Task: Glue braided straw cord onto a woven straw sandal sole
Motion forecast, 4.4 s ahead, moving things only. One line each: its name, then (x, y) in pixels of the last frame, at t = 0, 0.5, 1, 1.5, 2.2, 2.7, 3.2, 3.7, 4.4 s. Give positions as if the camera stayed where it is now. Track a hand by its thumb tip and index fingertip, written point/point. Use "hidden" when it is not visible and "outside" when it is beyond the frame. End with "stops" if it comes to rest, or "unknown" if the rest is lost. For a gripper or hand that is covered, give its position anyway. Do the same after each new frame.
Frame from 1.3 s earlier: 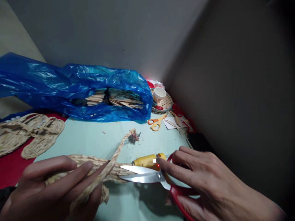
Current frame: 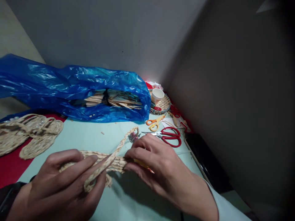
woven straw sandal sole: (99, 161) (99, 160) (97, 156) (100, 156) (117, 161) (118, 165) (113, 161) (115, 169) (120, 148)
braided straw cord: (112, 157) (116, 158) (113, 152) (112, 145) (100, 128) (104, 125) (109, 124) (113, 122) (121, 114)
left hand: (93, 171)/(106, 178) (100, 170)/(108, 178) (96, 169)/(109, 175) (98, 161)/(113, 167) (95, 158)/(114, 157) (104, 160)/(119, 165) (119, 161)/(117, 159) (121, 162)/(119, 167) (117, 151)/(130, 133)
right hand: (131, 163)/(128, 164) (124, 161)/(120, 166) (122, 157)/(118, 162) (125, 154)/(124, 156) (126, 166)/(117, 159) (127, 166)/(122, 173) (122, 157)/(127, 157) (121, 155)/(125, 164) (131, 132)/(128, 145)

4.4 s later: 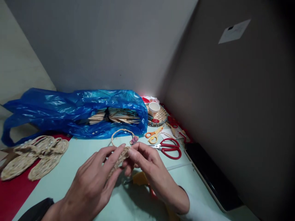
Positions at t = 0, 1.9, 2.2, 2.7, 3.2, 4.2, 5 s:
woven straw sandal sole: (118, 163) (87, 175) (94, 174) (100, 176) (101, 179) (104, 179) (99, 166)
red-handled scissors: (165, 147) (166, 145) (149, 152) (149, 152) (147, 153) (146, 156) (160, 153)
braided straw cord: (118, 131) (108, 146) (114, 140) (115, 139) (116, 138) (119, 137) (121, 136)
left hand: (116, 166)/(127, 147) (101, 153)/(100, 164) (108, 152)/(107, 161) (112, 151)/(117, 164) (115, 156)/(122, 158) (118, 163)/(124, 160) (117, 167)/(114, 155)
right hand: (126, 147)/(125, 159) (169, 149)/(161, 138) (155, 155)/(140, 141) (150, 156)/(140, 143) (150, 155)/(141, 144) (148, 160)/(139, 146) (126, 160)/(121, 154)

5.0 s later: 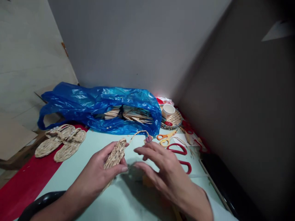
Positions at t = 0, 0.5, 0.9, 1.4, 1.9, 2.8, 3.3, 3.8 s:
woven straw sandal sole: (113, 160) (115, 160) (115, 177) (123, 177) (122, 173) (116, 180) (103, 173) (101, 168)
braided straw cord: (136, 134) (135, 136) (140, 139) (138, 143) (134, 161) (129, 171) (134, 151) (128, 130)
pink binder clip: (149, 140) (149, 140) (149, 140) (149, 140) (149, 140) (159, 148) (157, 145) (154, 142)
left hand: (131, 164)/(128, 151) (132, 166)/(134, 154) (134, 166)/(135, 161) (121, 173)/(132, 156) (117, 174)/(125, 157) (114, 176)/(123, 178) (112, 158)/(113, 158) (109, 152)/(107, 151)
right hand: (140, 159)/(135, 152) (127, 156)/(126, 162) (137, 157)/(132, 156) (134, 166)/(132, 171) (142, 162)/(137, 162) (136, 174)/(131, 176) (147, 154)/(140, 151) (187, 160)/(187, 168)

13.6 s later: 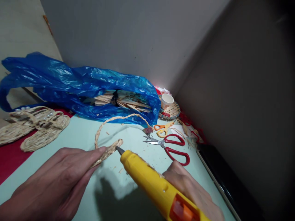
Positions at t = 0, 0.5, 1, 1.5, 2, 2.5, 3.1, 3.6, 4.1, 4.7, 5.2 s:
woven straw sandal sole: hidden (87, 152) (98, 171) (106, 206) (106, 200) (105, 192) (103, 193) (100, 189) (100, 189) (100, 184) (104, 177)
yellow hot glue gun: hidden (172, 150) (176, 172) (182, 168) stops
braided straw cord: hidden (112, 114) (117, 122) (117, 159) (131, 171) (136, 173) (132, 178) (133, 175) (134, 174) (131, 168) (132, 159)
pink binder clip: (148, 131) (148, 131) (148, 131) (151, 134) (155, 138) (159, 137) stops

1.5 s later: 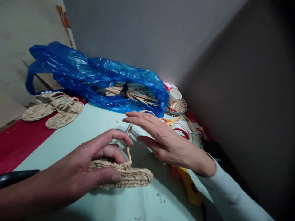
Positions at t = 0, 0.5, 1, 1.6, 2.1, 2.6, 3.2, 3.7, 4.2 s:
woven straw sandal sole: (119, 175) (119, 172) (117, 167) (115, 167) (112, 164) (112, 164) (112, 161) (116, 155) (128, 158)
braided straw cord: (129, 140) (141, 151) (144, 154) (141, 158) (141, 156) (142, 155) (139, 151) (141, 143) (143, 146)
pink binder clip: (158, 126) (161, 129) (165, 129) stops
left hand: (125, 172)/(128, 147) (123, 167)/(126, 157) (122, 156)/(123, 158) (122, 159)/(128, 157) (118, 155)/(123, 153) (115, 155)/(120, 154) (118, 151)/(118, 148) (122, 148)/(127, 141) (131, 153)/(136, 145)
right hand: (141, 136)/(123, 123) (152, 147)/(145, 149) (164, 156)/(148, 157) (158, 160)/(144, 156) (159, 161)/(142, 157) (157, 158)/(142, 159) (156, 160)/(139, 154) (153, 151)/(139, 150) (147, 149)/(141, 154)

